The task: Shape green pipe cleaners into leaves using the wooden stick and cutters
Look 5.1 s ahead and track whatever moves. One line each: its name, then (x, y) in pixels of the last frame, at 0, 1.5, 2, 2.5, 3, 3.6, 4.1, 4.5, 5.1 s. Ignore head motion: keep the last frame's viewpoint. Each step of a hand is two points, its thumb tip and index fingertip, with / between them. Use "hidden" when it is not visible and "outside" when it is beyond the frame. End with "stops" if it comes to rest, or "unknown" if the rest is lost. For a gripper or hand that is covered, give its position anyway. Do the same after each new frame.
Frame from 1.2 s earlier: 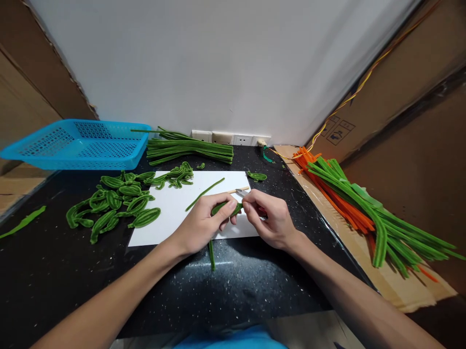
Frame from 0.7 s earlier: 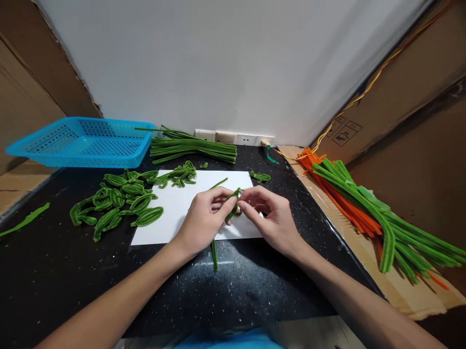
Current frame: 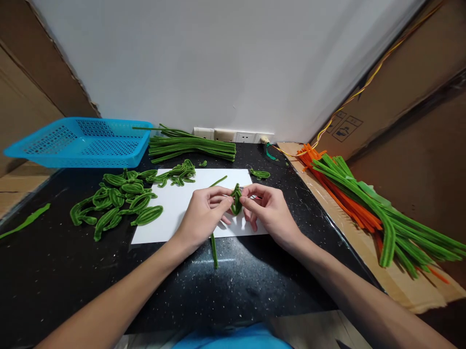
left hand: (239, 200)/(236, 197) (241, 202)/(235, 207) (238, 199)/(234, 199) (241, 195)/(236, 194) (242, 194)/(239, 198) (242, 194)/(239, 204) (242, 198)/(237, 194) (237, 195)/(230, 192) (236, 192)/(233, 189)
right hand: (235, 198)/(241, 202) (235, 203)/(235, 208) (239, 203)/(237, 201) (240, 202)/(238, 201) (239, 197)/(241, 203) (239, 195)/(241, 201) (239, 194)/(241, 196) (235, 201)/(236, 198) (238, 200)/(232, 195)

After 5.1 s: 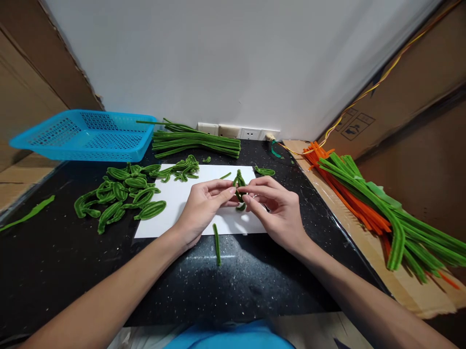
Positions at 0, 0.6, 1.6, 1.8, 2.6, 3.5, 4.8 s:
green pipe cleaner leaf: (240, 187) (240, 194) (238, 196) (241, 200) (244, 207) (241, 208) (231, 191)
left hand: (241, 189)/(238, 186) (249, 202)/(241, 193) (246, 198)/(236, 195) (246, 199)/(243, 200) (248, 202)/(244, 210) (242, 198)/(235, 206) (239, 195)/(241, 201)
right hand: (244, 197)/(238, 192) (239, 197)/(242, 199) (238, 196)/(242, 200) (238, 198)/(241, 198) (239, 201)/(244, 210) (241, 202)/(244, 210) (250, 189)/(247, 200)

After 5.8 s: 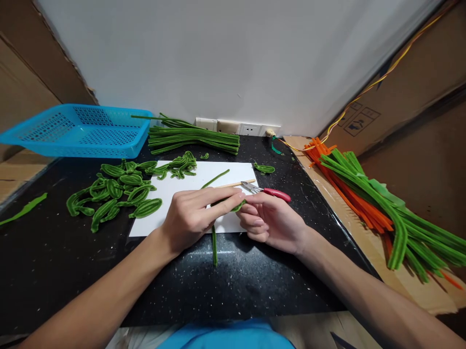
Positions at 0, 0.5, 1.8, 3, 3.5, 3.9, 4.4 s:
green pipe cleaner leaf: (237, 206) (232, 205) (222, 197) (227, 204) (230, 204) (227, 198) (234, 196)
left hand: (228, 206)/(246, 201) (237, 205)/(242, 202) (245, 200)/(237, 216) (244, 204)/(241, 221) (247, 206)/(238, 223) (245, 200)/(248, 200) (248, 205)/(247, 190)
right hand: (244, 197)/(257, 213) (247, 198)/(265, 220) (241, 203)/(246, 221) (244, 196)/(249, 218) (251, 204)/(251, 223) (250, 189)/(254, 209) (251, 188)/(251, 199)

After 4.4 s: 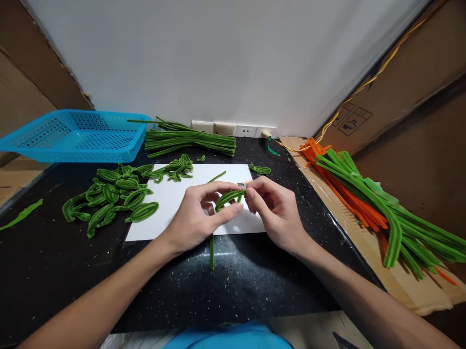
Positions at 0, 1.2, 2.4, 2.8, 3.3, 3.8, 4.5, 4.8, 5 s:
green pipe cleaner leaf: (229, 199) (234, 200) (228, 197) (229, 204) (231, 209) (229, 211) (228, 201) (223, 204) (226, 205)
left hand: (243, 207)/(242, 192) (236, 192)/(233, 203) (231, 190)/(229, 198) (232, 196)/(232, 207) (236, 197)/(231, 210) (235, 200)/(227, 208) (236, 198)/(227, 210) (237, 200)/(231, 212) (236, 200)/(232, 214)
right hand: (245, 190)/(246, 201) (239, 205)/(243, 208) (229, 206)/(230, 206) (231, 203)/(240, 224) (233, 204)/(241, 225) (228, 210)/(236, 221) (234, 208)/(232, 196) (242, 201)/(235, 205) (249, 202)/(236, 206)

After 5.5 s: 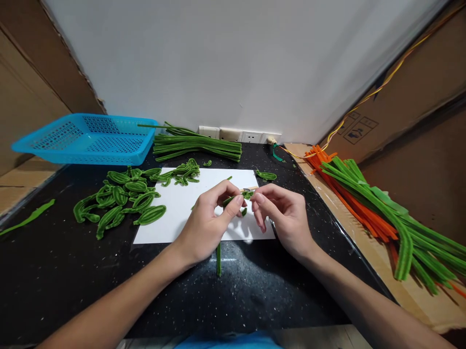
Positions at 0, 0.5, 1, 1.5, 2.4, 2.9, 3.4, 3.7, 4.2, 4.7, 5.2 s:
green pipe cleaner leaf: (237, 199) (236, 202) (234, 201) (240, 204) (242, 203) (243, 208) (233, 207) (234, 206) (231, 205) (239, 205) (242, 203)
left hand: (245, 197)/(243, 207) (243, 199)/(242, 211) (239, 201)/(239, 198) (240, 201)/(241, 209) (242, 197)/(243, 205) (244, 200)/(244, 211) (250, 205)/(250, 214) (250, 208)/(251, 212) (243, 204)/(244, 209) (247, 202)/(248, 215) (247, 198)/(241, 198)
right hand: (253, 197)/(252, 204) (242, 207)/(245, 204) (237, 204)/(243, 204) (242, 206)/(244, 210) (248, 202)/(246, 203) (251, 207)/(248, 208) (251, 208)/(251, 213) (253, 208)/(251, 214) (243, 200)/(247, 213) (252, 200)/(251, 203) (243, 207)/(242, 202)

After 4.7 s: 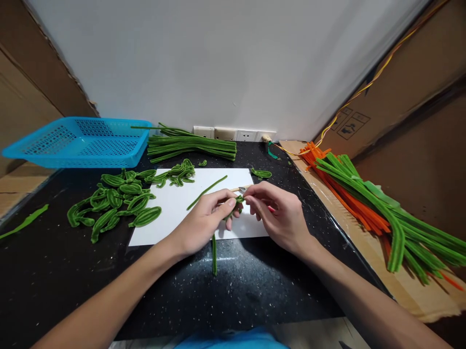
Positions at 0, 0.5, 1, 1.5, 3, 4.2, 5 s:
green pipe cleaner leaf: (233, 204) (236, 202) (237, 207) (233, 207) (239, 214) (238, 207) (236, 211)
left hand: (241, 200)/(243, 213) (240, 196)/(235, 196) (242, 203)/(228, 200) (241, 198)/(216, 201) (244, 209)/(237, 205) (238, 203)/(237, 209) (236, 206)/(233, 213)
right hand: (246, 198)/(245, 202) (237, 205)/(236, 200) (236, 210)/(241, 212) (237, 212)/(240, 217) (242, 196)/(243, 205) (245, 200)/(242, 204) (239, 205)/(240, 212)

